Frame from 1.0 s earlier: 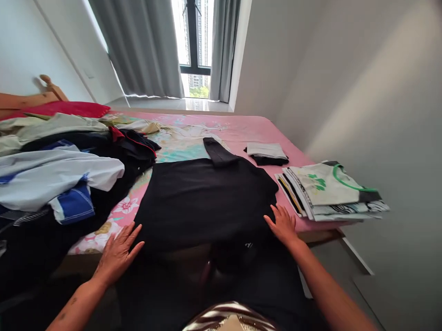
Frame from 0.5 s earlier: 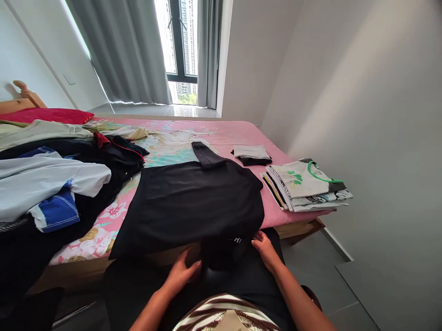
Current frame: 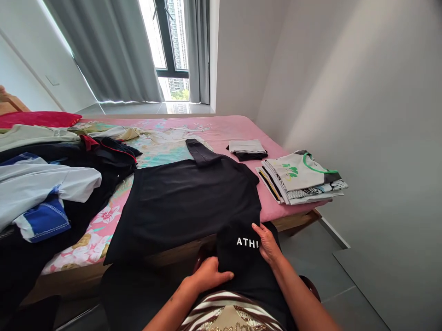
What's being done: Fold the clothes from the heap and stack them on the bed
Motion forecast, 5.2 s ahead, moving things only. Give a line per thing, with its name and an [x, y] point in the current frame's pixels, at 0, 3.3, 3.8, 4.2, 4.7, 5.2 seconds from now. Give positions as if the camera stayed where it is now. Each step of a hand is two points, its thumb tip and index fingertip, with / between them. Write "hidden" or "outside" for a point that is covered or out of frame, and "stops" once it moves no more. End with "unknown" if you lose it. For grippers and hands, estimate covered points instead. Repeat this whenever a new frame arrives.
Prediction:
black long-sleeved shirt with white lettering: [190, 204] [186, 190] [184, 187] [188, 195] [196, 193] [196, 193]
left hand: [235, 275]/[235, 272] [127, 215]/[126, 217] [123, 211]/[123, 214] [119, 224]/[113, 227] [144, 224]/[154, 216] [161, 226]/[157, 213]
right hand: [254, 225]/[250, 220] [249, 162]/[249, 163] [246, 189]/[248, 188] [253, 198]/[255, 198] [242, 201]/[241, 198] [230, 215]/[226, 204]

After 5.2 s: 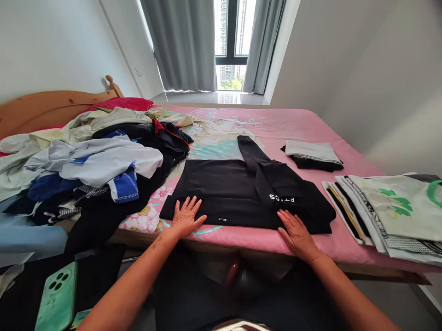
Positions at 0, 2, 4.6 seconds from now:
right hand: [280, 228]/[277, 213] [313, 221]/[320, 223] [262, 230]/[266, 219]

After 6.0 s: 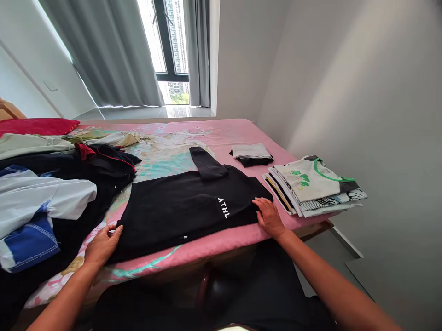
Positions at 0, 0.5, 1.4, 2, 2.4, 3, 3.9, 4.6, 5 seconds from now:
black long-sleeved shirt with white lettering: [192, 208] [190, 208] [194, 207] [201, 205] [200, 205] [196, 206] [196, 206] [196, 206] [202, 207]
left hand: [122, 225]/[117, 228] [130, 221]/[131, 215] [221, 213]/[220, 199] [127, 259]/[142, 241] [127, 249]/[141, 237] [150, 236]/[156, 221] [153, 237]/[148, 222] [153, 235]/[148, 221] [142, 253]/[149, 236]
right hand: [260, 212]/[253, 202] [256, 206]/[251, 202] [257, 203]/[252, 197] [251, 218]/[241, 211] [251, 213]/[244, 208] [207, 218]/[203, 206] [208, 220]/[209, 206] [258, 215]/[253, 210] [257, 223]/[246, 216]

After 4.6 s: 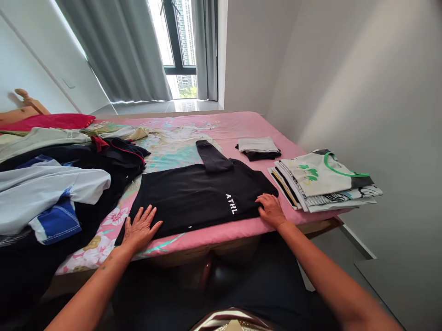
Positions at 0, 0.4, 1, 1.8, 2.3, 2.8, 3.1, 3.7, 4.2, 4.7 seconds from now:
left hand: [160, 223]/[156, 210] [150, 238]/[157, 223] [139, 239]/[150, 228] [156, 224]/[159, 211] [156, 226]/[154, 213] [159, 218]/[158, 207] [181, 200]/[183, 193] [159, 192]/[157, 183] [153, 180]/[157, 175] [153, 181]/[156, 176]
right hand: [261, 209]/[256, 204] [259, 217]/[249, 209] [248, 213]/[241, 210] [208, 212]/[205, 202] [211, 212]/[211, 200] [207, 205]/[206, 196] [197, 196]/[194, 195] [217, 182]/[220, 178] [217, 180]/[218, 175] [220, 164]/[221, 164]

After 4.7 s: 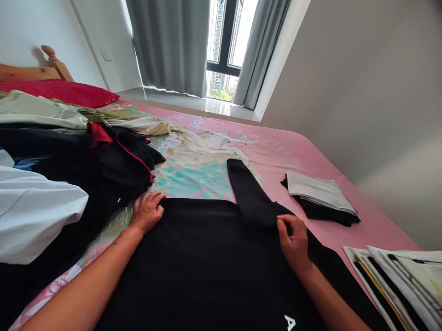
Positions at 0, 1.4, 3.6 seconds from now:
black long-sleeved shirt with white lettering: [231, 271] outside [228, 297]
left hand: [158, 204]/[164, 193] [111, 270]/[133, 261] [216, 270]/[213, 239]

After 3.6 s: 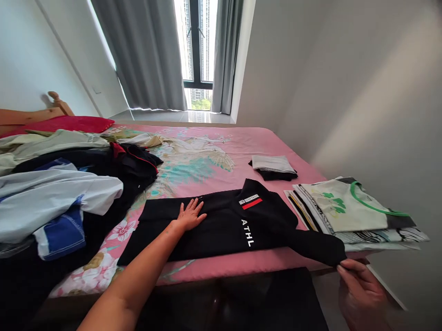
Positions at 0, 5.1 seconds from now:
black long-sleeved shirt with white lettering: [214, 225] [224, 227]
left hand: [205, 211]/[203, 199] [149, 213]/[148, 217]
right hand: [340, 267]/[343, 267] [250, 215]/[248, 209]

